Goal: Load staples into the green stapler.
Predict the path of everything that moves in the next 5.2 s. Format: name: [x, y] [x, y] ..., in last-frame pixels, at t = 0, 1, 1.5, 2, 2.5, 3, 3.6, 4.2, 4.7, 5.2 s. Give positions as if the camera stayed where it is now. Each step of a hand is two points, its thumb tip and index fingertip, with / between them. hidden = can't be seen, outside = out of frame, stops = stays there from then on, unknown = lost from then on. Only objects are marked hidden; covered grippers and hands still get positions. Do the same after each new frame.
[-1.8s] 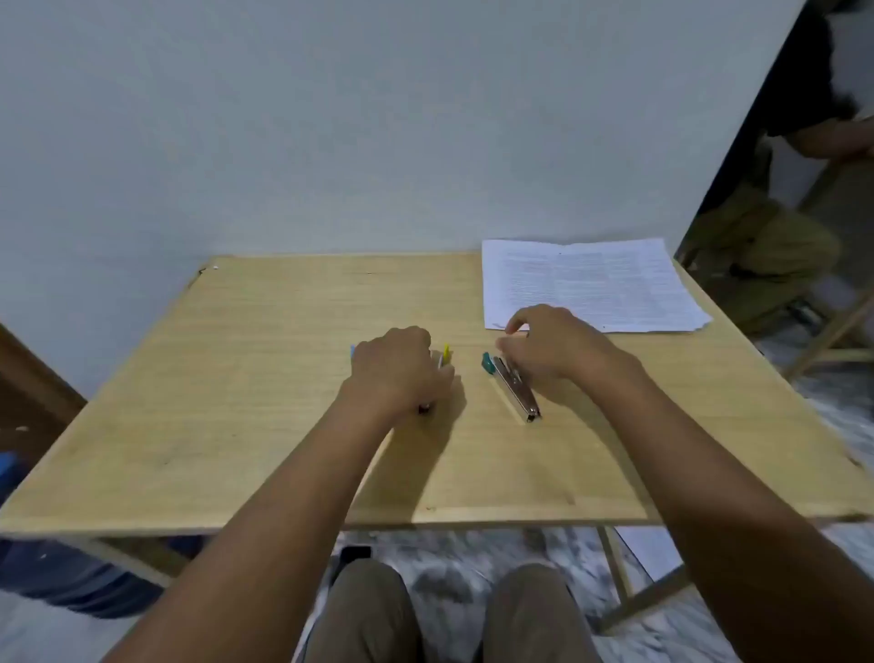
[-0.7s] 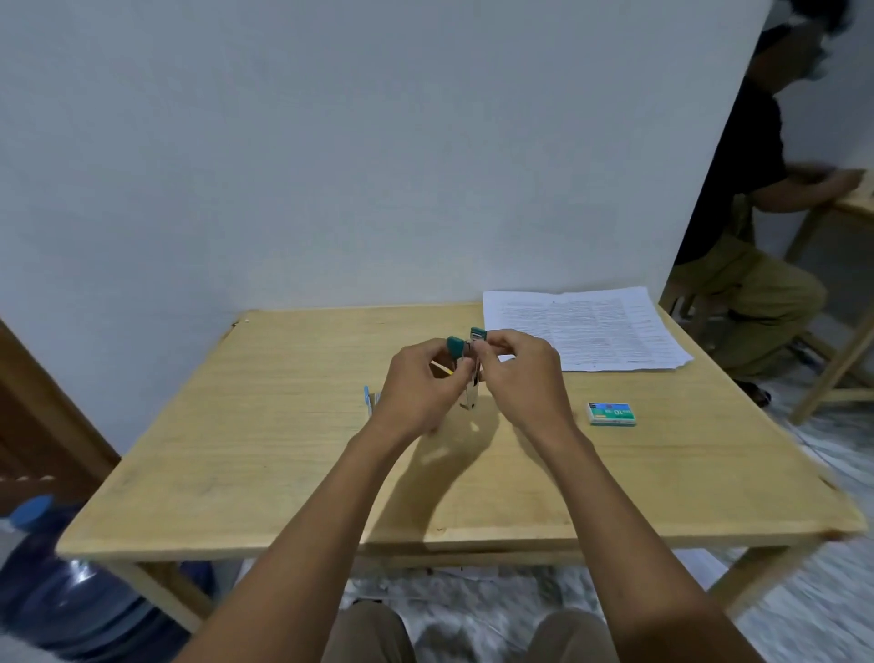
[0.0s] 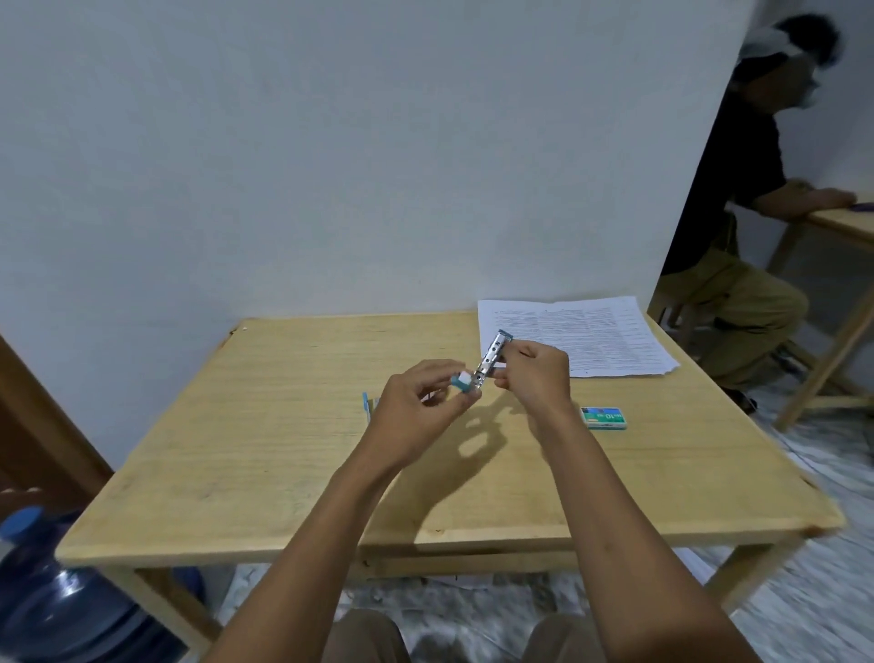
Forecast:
green and silver stapler: [479, 370] [447, 418] [447, 415] [447, 422] [449, 426] [447, 435] [449, 428] [448, 433] [458, 432] [457, 430]
left hand: [476, 393]/[478, 384] [473, 349]/[461, 402] [470, 355]/[457, 401] [464, 373]/[452, 405] [466, 378]/[459, 409] [473, 381]/[459, 407] [473, 368]/[454, 407] [472, 381]/[468, 411] [484, 389]/[476, 411] [469, 397]/[466, 407]
right hand: [503, 346]/[492, 355] [477, 354]/[467, 357] [476, 354]/[464, 355] [476, 356]/[465, 356] [479, 361]/[468, 360] [473, 363]/[465, 358] [489, 353]/[472, 343] [478, 365]/[472, 362] [483, 366]/[478, 360] [474, 375]/[477, 358]

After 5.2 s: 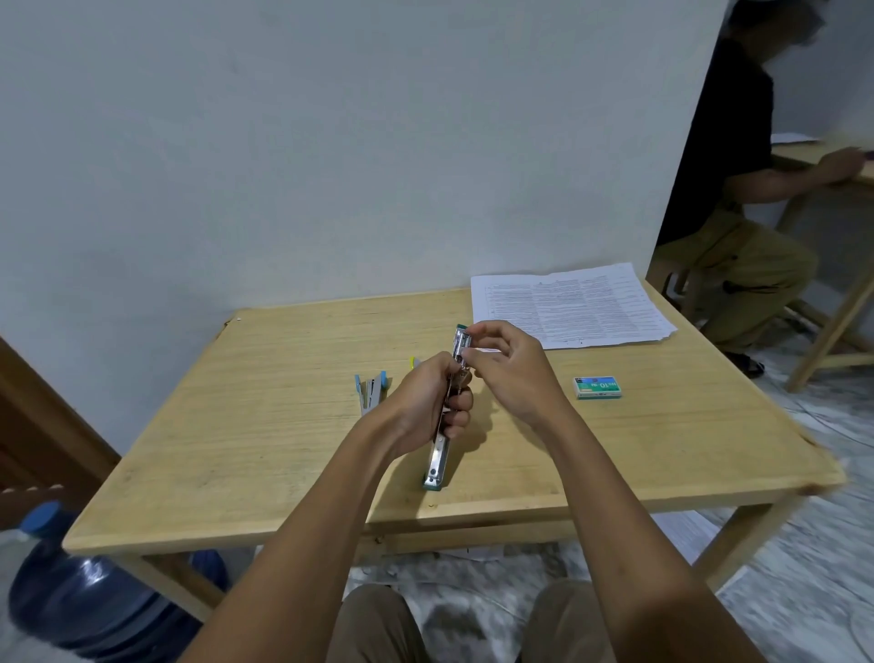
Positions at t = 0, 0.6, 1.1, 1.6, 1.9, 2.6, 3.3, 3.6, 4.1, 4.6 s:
green and silver stapler: [447, 407] [438, 403] [445, 408] [443, 406] [442, 410] [433, 405] [431, 406] [461, 367] [471, 362] [442, 372]
left hand: [457, 374]/[454, 384] [461, 366]/[450, 383] [458, 366]/[463, 385] [450, 361]/[464, 387] [453, 362]/[467, 387] [451, 355]/[448, 383] [452, 361]/[450, 380] [459, 370]/[463, 367] [484, 359]/[476, 373] [471, 345]/[472, 363]
right hand: [461, 351]/[463, 334] [464, 365]/[459, 352] [465, 363]/[454, 365] [455, 364]/[451, 373] [450, 375]/[447, 372] [457, 349]/[440, 354] [459, 355]/[438, 369] [480, 359]/[459, 350] [470, 360]/[464, 349] [479, 372]/[458, 359]

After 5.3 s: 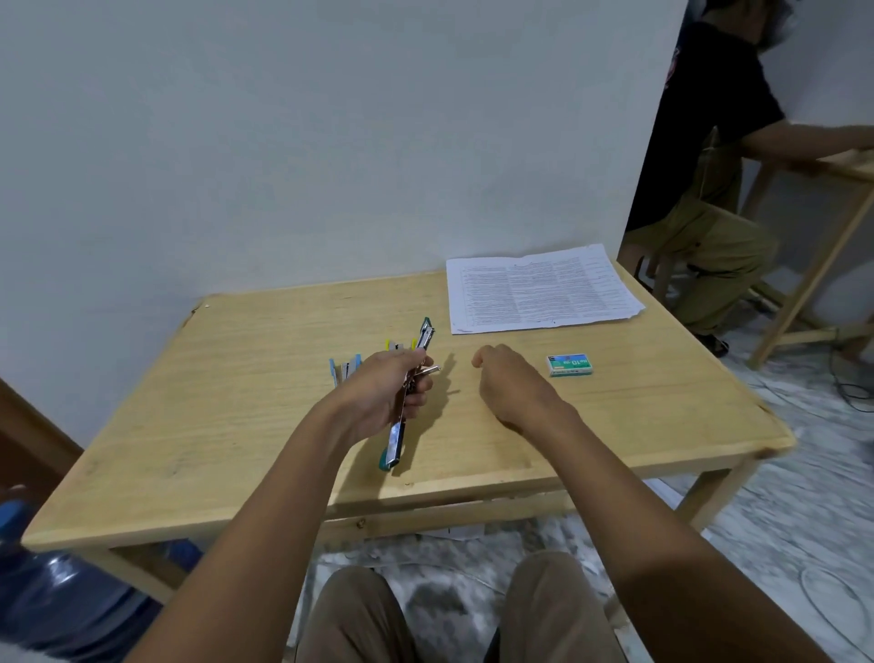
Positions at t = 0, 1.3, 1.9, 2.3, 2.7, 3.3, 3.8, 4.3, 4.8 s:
green and silver stapler: [407, 395] [459, 375] [416, 407] [416, 407] [416, 407] [416, 407] [416, 407] [416, 407] hidden
left hand: [423, 353]/[430, 368] [458, 366]/[450, 383] [554, 371]/[532, 341] [567, 367]/[551, 352] [570, 369]/[553, 356] [549, 374]/[544, 361] [550, 373]/[542, 366] [547, 373]/[543, 362] [529, 353]/[521, 330]
right hand: [500, 373]/[476, 358] [551, 367]/[595, 357] [597, 360]/[590, 362] [604, 357]/[601, 368] [566, 365]/[570, 346] [571, 352]/[569, 342] [543, 366]/[547, 369] [545, 356]/[545, 362] [560, 320]/[559, 326]

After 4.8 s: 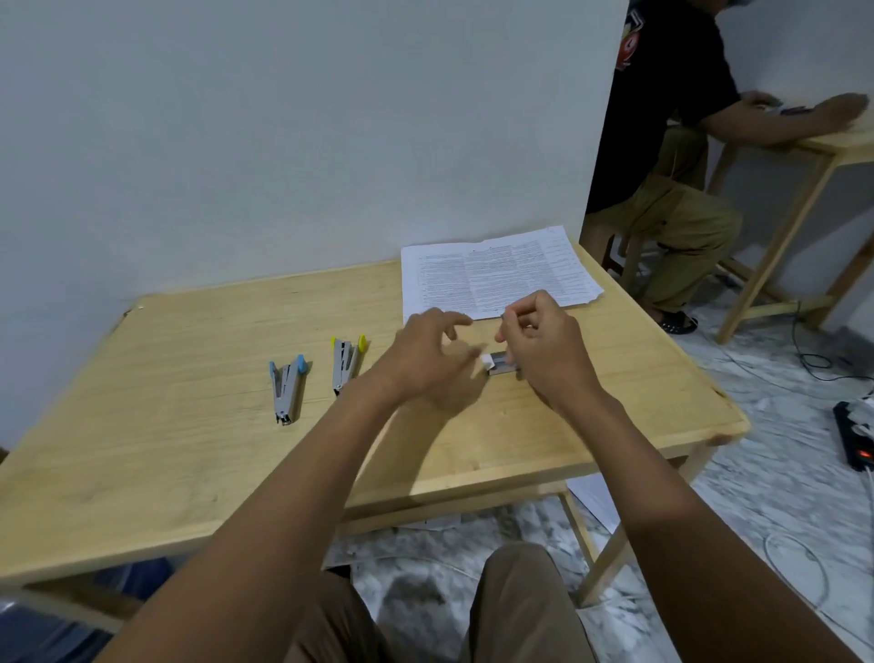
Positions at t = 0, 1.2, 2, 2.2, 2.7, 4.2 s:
green and silver stapler: hidden [378, 387] [355, 402] [359, 407] [354, 404] [352, 426]
silver strip of staples: [526, 328] [384, 337] [363, 365] [367, 364] [376, 348] [380, 382]
left hand: [477, 346]/[470, 322] [371, 330]/[378, 362] [363, 338]/[374, 364] [366, 344]/[380, 362] [363, 351]/[376, 352] [368, 380]/[391, 384]
right hand: [507, 311]/[507, 318] [390, 335]/[381, 335] [366, 373]/[359, 364] [373, 370]/[365, 361] [382, 350]/[371, 339] [390, 385]/[370, 375]

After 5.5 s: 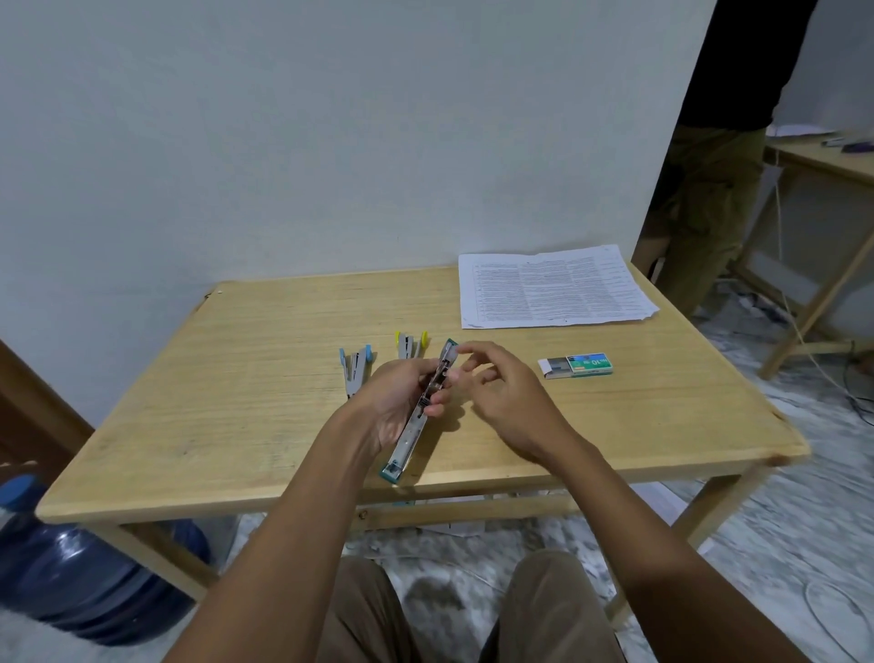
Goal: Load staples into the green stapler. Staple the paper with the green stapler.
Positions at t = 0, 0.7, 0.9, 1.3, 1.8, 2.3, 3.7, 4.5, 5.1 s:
green and silver stapler: [421, 410] [423, 411] [424, 411] [423, 401] [420, 367] [446, 344] [578, 324] [605, 325] [629, 342]
left hand: [438, 365]/[452, 373] [442, 362]/[460, 370] [442, 363]/[462, 368] [434, 354]/[446, 359] [414, 325]/[420, 323] [439, 342]/[453, 344] [476, 302]/[457, 312] [481, 320]/[462, 317] [479, 319]/[464, 316]
right hand: [451, 364]/[451, 349] [450, 360]/[447, 353] [452, 356]/[449, 353] [450, 351]/[457, 354] [422, 442]/[430, 408] [470, 317]/[475, 305] [566, 288]/[557, 319] [577, 325]/[606, 323] [610, 299]/[646, 303]

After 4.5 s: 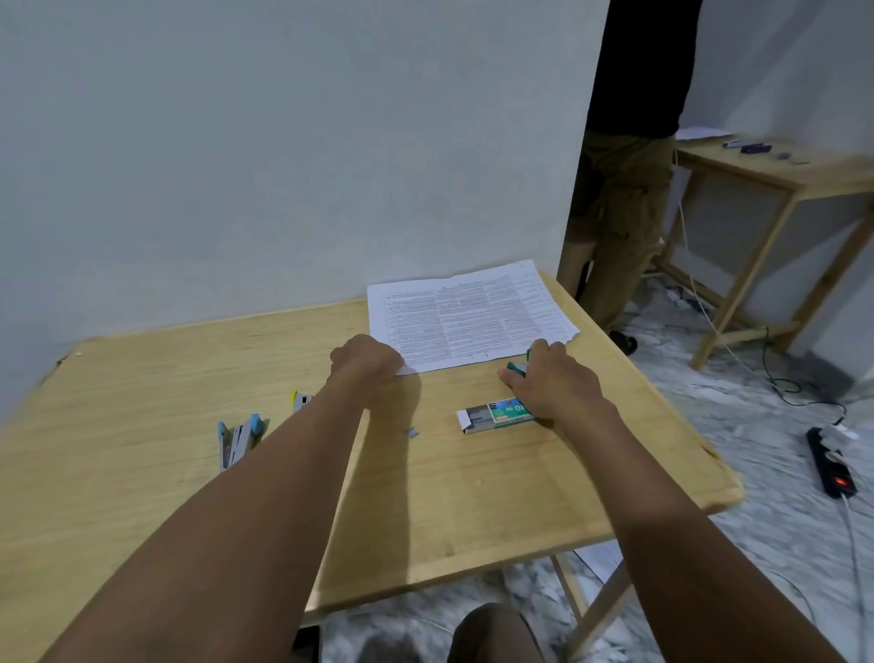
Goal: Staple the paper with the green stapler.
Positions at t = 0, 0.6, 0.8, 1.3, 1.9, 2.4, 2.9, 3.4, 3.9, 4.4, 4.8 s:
green and silver stapler: [523, 370] [549, 389] [549, 389] [549, 389] [549, 389] [549, 389] [549, 389] [549, 389] [549, 389] [542, 380] [537, 373]
printed white paper: [464, 317] [461, 313] [462, 313] [418, 314] [410, 323] [408, 315] [376, 308] [359, 307] [346, 311] [355, 311] [354, 307]
left hand: [397, 361]/[377, 360] [396, 360]/[376, 361] [395, 359]/[374, 359] [370, 359]/[370, 361] [373, 348]/[370, 355] [370, 304]/[355, 330] [345, 274]/[353, 272] [324, 292]/[332, 283] [344, 331]/[351, 328] [346, 336]/[345, 352] [353, 336]/[357, 346]
right hand: [501, 362]/[532, 354] [535, 326]/[573, 326] [555, 328]/[567, 327] [415, 304]/[422, 309] [416, 332]/[461, 321] [428, 285]/[430, 284] [420, 276]/[422, 313] [425, 307]/[426, 307] [395, 330]/[399, 322] [485, 307]/[483, 322] [519, 374]/[548, 381]

